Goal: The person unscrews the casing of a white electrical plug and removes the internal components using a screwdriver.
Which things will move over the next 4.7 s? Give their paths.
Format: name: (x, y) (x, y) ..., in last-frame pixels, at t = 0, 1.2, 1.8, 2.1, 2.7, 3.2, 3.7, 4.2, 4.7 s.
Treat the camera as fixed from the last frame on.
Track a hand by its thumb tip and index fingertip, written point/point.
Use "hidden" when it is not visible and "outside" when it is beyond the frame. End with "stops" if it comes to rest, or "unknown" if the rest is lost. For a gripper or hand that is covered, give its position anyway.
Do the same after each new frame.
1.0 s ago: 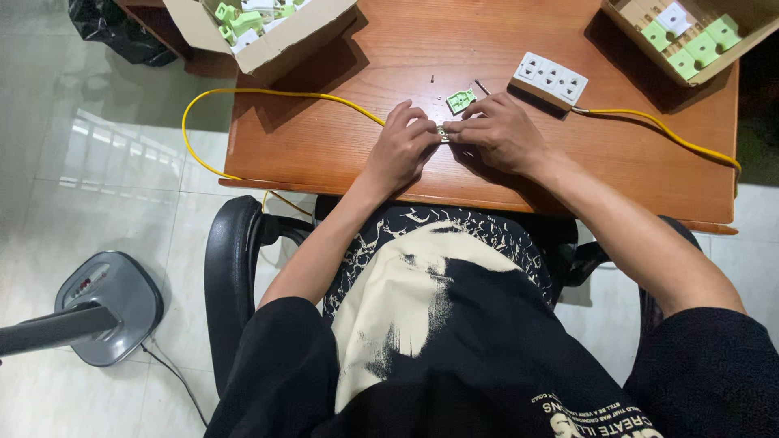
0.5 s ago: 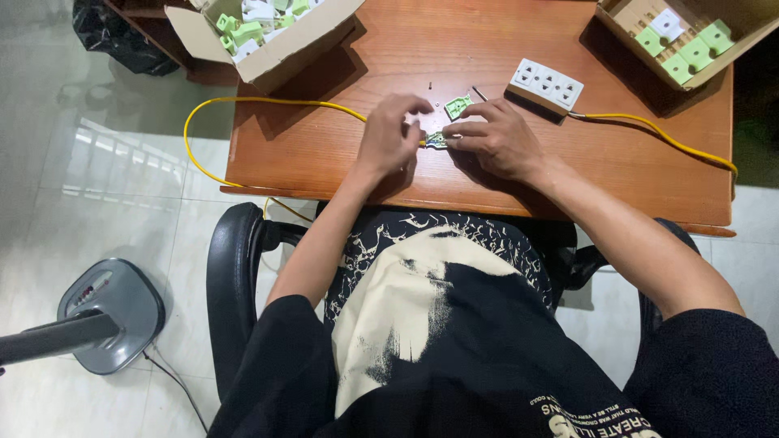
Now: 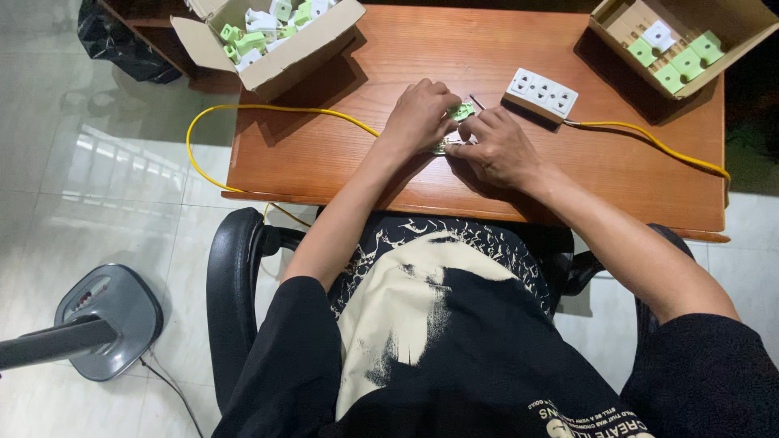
green plug cover: (461, 112) (425, 126) (440, 140) (439, 141) (441, 140) (441, 142) (443, 141) (445, 145) (447, 149)
red-handled screwdriver: (478, 103) (478, 103) (478, 103) (478, 103) (478, 103) (478, 103) (494, 123) (515, 130) (515, 130)
left hand: (455, 124)/(456, 108) (434, 146)/(429, 111) (436, 145)/(442, 138) (434, 152)/(441, 143) (432, 153)/(437, 142) (435, 154)/(439, 151) (432, 154)/(432, 161) (439, 155)/(435, 162) (449, 156)/(450, 140)
right hand: (461, 147)/(444, 148) (457, 148)/(457, 154) (458, 148)/(453, 154) (456, 149)/(452, 152) (455, 148)/(453, 153) (468, 138)/(457, 140) (449, 147)/(452, 133) (445, 161)/(448, 132) (459, 153)/(452, 138)

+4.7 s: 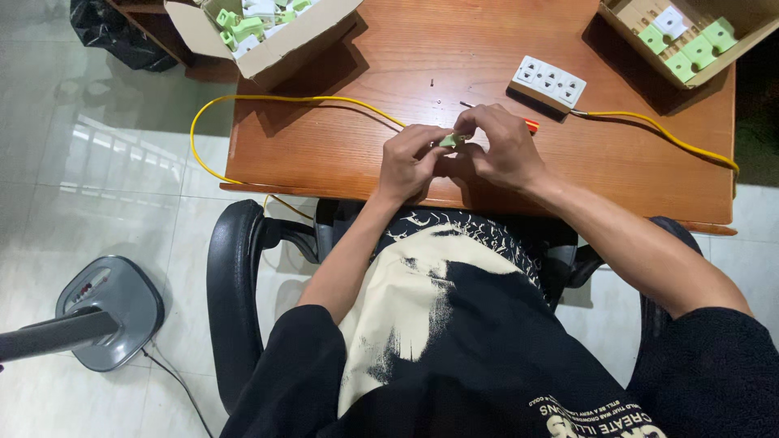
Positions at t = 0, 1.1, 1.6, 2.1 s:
green plug cover: (450, 141) (453, 136) (453, 135) (435, 124)
green plug body with metal prongs: (453, 145) (458, 137) (458, 138) (438, 134)
left hand: (451, 148)/(453, 131) (453, 148)/(450, 135) (445, 142)/(454, 131) (434, 133)/(434, 124)
right hand: (462, 145)/(456, 130) (458, 142)/(453, 110) (445, 146)/(452, 125) (448, 143)/(440, 97)

